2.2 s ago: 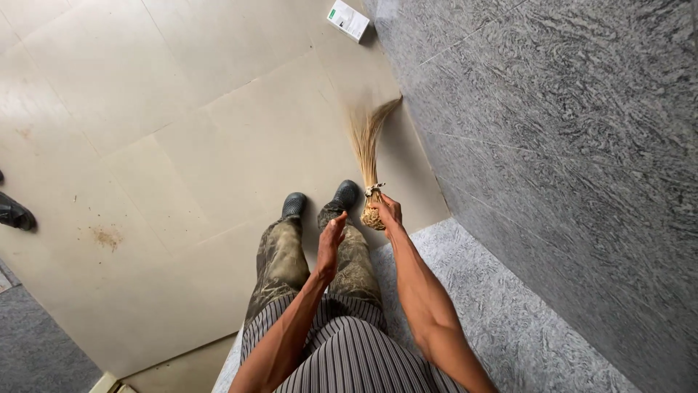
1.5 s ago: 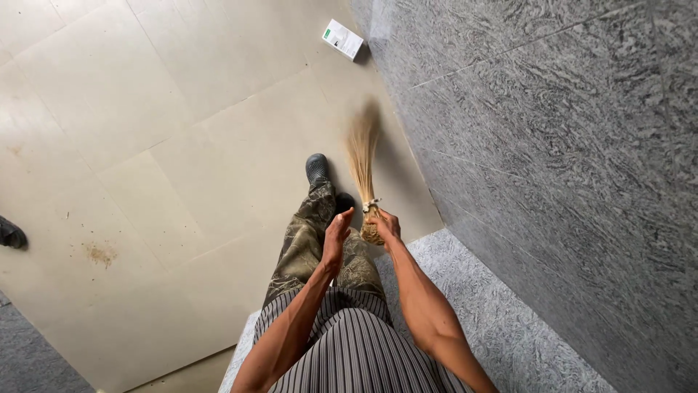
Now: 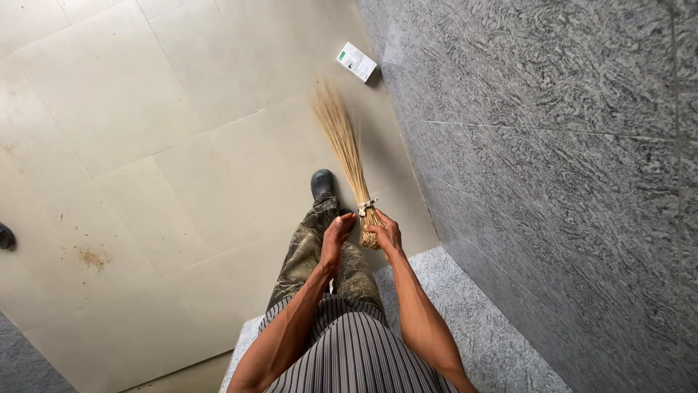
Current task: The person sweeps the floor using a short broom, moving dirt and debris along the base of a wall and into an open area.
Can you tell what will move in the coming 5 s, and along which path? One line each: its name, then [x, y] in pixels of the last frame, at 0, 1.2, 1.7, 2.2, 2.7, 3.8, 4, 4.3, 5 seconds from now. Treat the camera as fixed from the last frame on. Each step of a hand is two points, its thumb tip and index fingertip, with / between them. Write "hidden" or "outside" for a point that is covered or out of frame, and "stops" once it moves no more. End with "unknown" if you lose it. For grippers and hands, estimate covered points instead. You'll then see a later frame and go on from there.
short straw broom: [351, 169] [364, 165] [392, 195] [389, 187] [371, 198] [352, 246] [335, 259] [341, 285] [359, 252]
small white carton with green label: [358, 62] [313, 42] hidden hidden hidden hidden outside stops
left hand: [338, 218]/[350, 213] [343, 224]/[355, 214] [379, 250]/[387, 236] [379, 248]/[387, 232] [359, 276]/[365, 254] [380, 340]/[376, 311] [378, 336]/[375, 307] [385, 294]/[384, 280] [365, 277]/[363, 264]
right hand: [367, 229]/[378, 209] [392, 217]/[397, 196] [420, 237]/[419, 220] [420, 227]/[419, 210] [398, 224]/[397, 219] [378, 250]/[373, 258] [385, 273]/[383, 277] [401, 295]/[392, 284] [392, 238]/[389, 246]

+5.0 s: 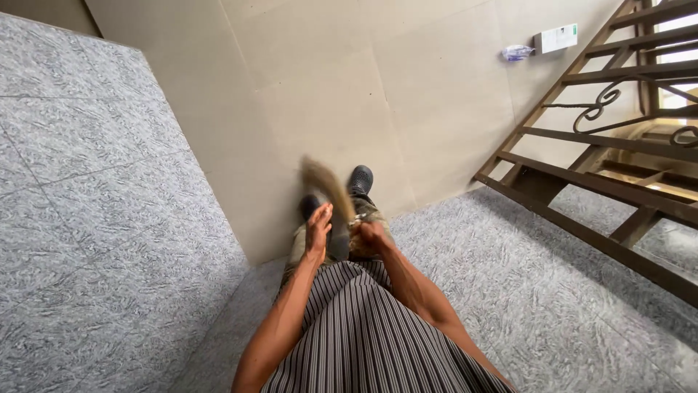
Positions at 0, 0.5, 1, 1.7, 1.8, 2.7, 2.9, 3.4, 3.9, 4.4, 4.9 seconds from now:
short straw broom: [338, 199] [402, 156] [343, 186] [313, 180] [313, 180] [328, 158] [364, 136] [277, 185] [354, 118] [264, 164] [350, 109]
left hand: [326, 209]/[327, 203] [348, 201]/[352, 197] [329, 202]/[338, 196] [314, 197]/[325, 190] [309, 196]/[321, 189] [296, 196]/[311, 191] [289, 197]/[304, 191] [276, 190]/[294, 184] [260, 180]/[279, 174] [254, 167]/[273, 162] [255, 161]/[275, 156]
right hand: [355, 231]/[349, 228] [393, 211]/[400, 200] [364, 218]/[360, 218] [344, 219]/[345, 208] [343, 216]/[343, 209] [351, 202]/[354, 190] [365, 182]/[368, 173] [313, 222]/[316, 206] [351, 164]/[359, 153] [297, 196]/[302, 184] [349, 157]/[357, 147]

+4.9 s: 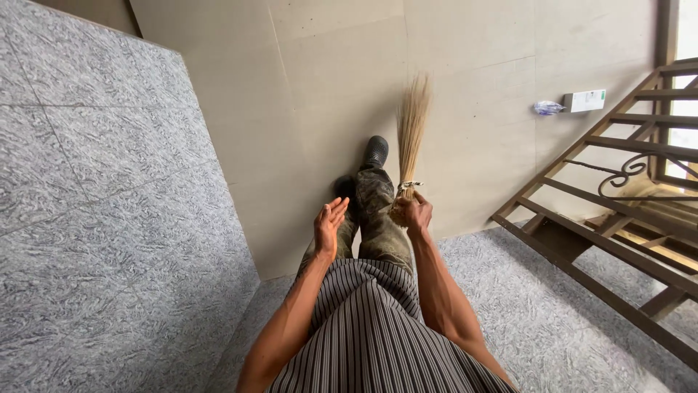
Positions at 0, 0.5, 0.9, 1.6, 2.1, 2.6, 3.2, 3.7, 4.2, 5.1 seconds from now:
short straw broom: [409, 155] [364, 182] [414, 167] [443, 202] [432, 190] [439, 196] [446, 207] [446, 199] [435, 189] [356, 170]
left hand: [326, 205]/[339, 198] [331, 205]/[344, 200] [340, 210]/[353, 203] [356, 226]/[369, 219] [427, 216]/[429, 215] [429, 211]/[430, 222] [431, 226]/[444, 233] [431, 223]/[442, 227] [433, 220]/[437, 220] [325, 197]/[334, 189]
right hand: [403, 202]/[409, 191] [382, 220]/[377, 214] [406, 219]/[414, 209] [432, 233]/[431, 229] [441, 250]/[433, 235] [427, 257]/[437, 252] [419, 265]/[433, 253] [441, 248]/[446, 238] [427, 265]/[439, 231] [368, 229]/[378, 203]

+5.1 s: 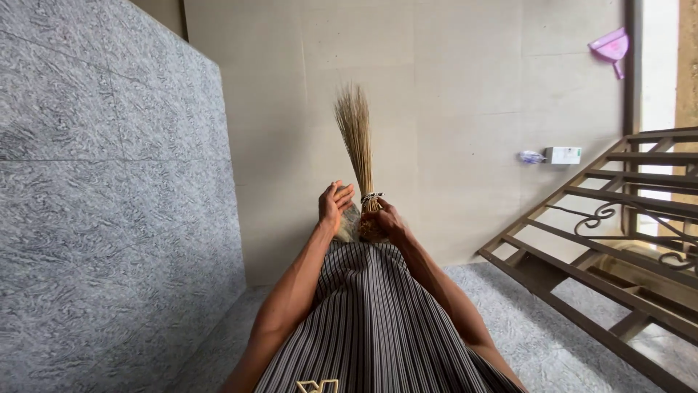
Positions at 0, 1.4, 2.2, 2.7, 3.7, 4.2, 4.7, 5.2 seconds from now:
short straw broom: [362, 166] [352, 154] [363, 141] [426, 133] [418, 105] [349, 112] [379, 95] [369, 101]
left hand: [333, 183]/[340, 181] [337, 160]/[348, 163] [356, 151]/[367, 155] [359, 145]/[369, 149] [343, 114]/[356, 122] [331, 102]/[346, 110] [335, 95]/[350, 105] [319, 96]/[335, 106]
right hand: [366, 217]/[377, 199] [367, 200]/[371, 188] [380, 187]/[382, 176] [425, 168]/[423, 162] [413, 149]/[419, 142] [366, 142]/[359, 144] [384, 143]/[386, 138] [380, 144]/[373, 141]

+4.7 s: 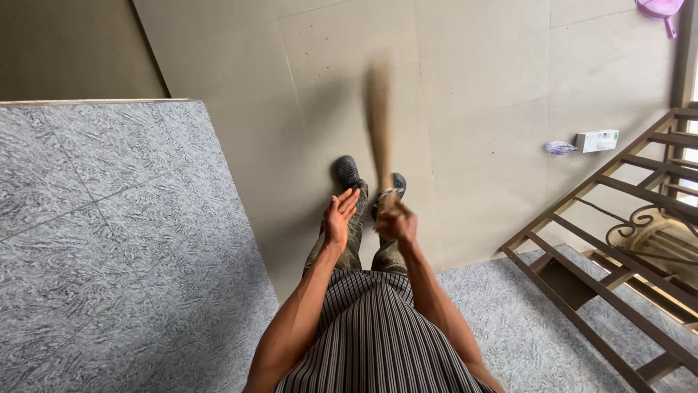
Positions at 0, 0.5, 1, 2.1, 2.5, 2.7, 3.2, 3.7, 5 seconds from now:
short straw broom: [382, 153] [371, 156] [353, 143] [342, 144] [424, 122] [396, 123] [434, 134] [316, 153] [438, 78]
left hand: [333, 196]/[351, 189] [316, 197]/[334, 191] [312, 186]/[331, 179] [324, 163]/[343, 159] [326, 165]/[344, 160] [333, 163]/[350, 160] [334, 164]/[351, 161] [321, 164]/[340, 160] [338, 115]/[357, 116]
right hand: [393, 213]/[395, 200] [388, 206]/[381, 202] [376, 188]/[367, 190] [368, 189]/[371, 180] [416, 171]/[423, 161] [401, 186]/[411, 171] [419, 185]/[432, 176] [350, 181]/[351, 173] [425, 137]/[435, 125]

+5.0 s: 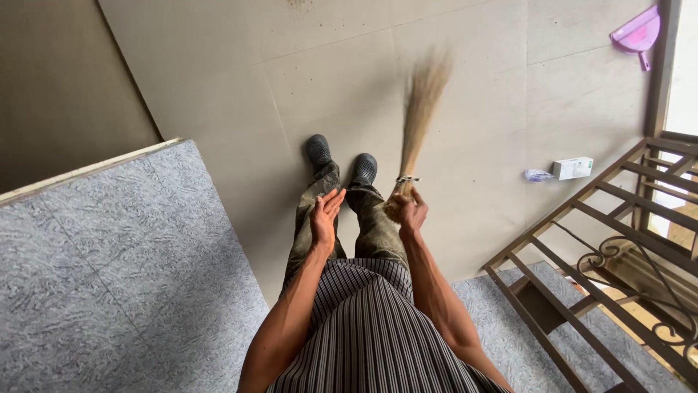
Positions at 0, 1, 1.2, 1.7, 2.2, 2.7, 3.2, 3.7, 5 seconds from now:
short straw broom: [412, 144] [376, 123] [337, 132] [395, 131] [272, 167] [361, 118] [335, 138] [361, 103] [288, 103]
left hand: [317, 196]/[336, 190] [279, 179]/[303, 174] [284, 174]/[306, 169] [281, 171]/[304, 167] [275, 172]/[298, 166] [273, 172]/[296, 167] [280, 163]/[304, 159] [270, 156]/[295, 152] [267, 110]/[292, 108]
right hand: [401, 200]/[411, 185] [369, 180]/[381, 168] [352, 190]/[355, 180] [388, 178]/[393, 170] [306, 201]/[310, 195] [358, 166]/[365, 157] [355, 197]/[360, 184] [358, 169]/[370, 155] [325, 147]/[325, 138]

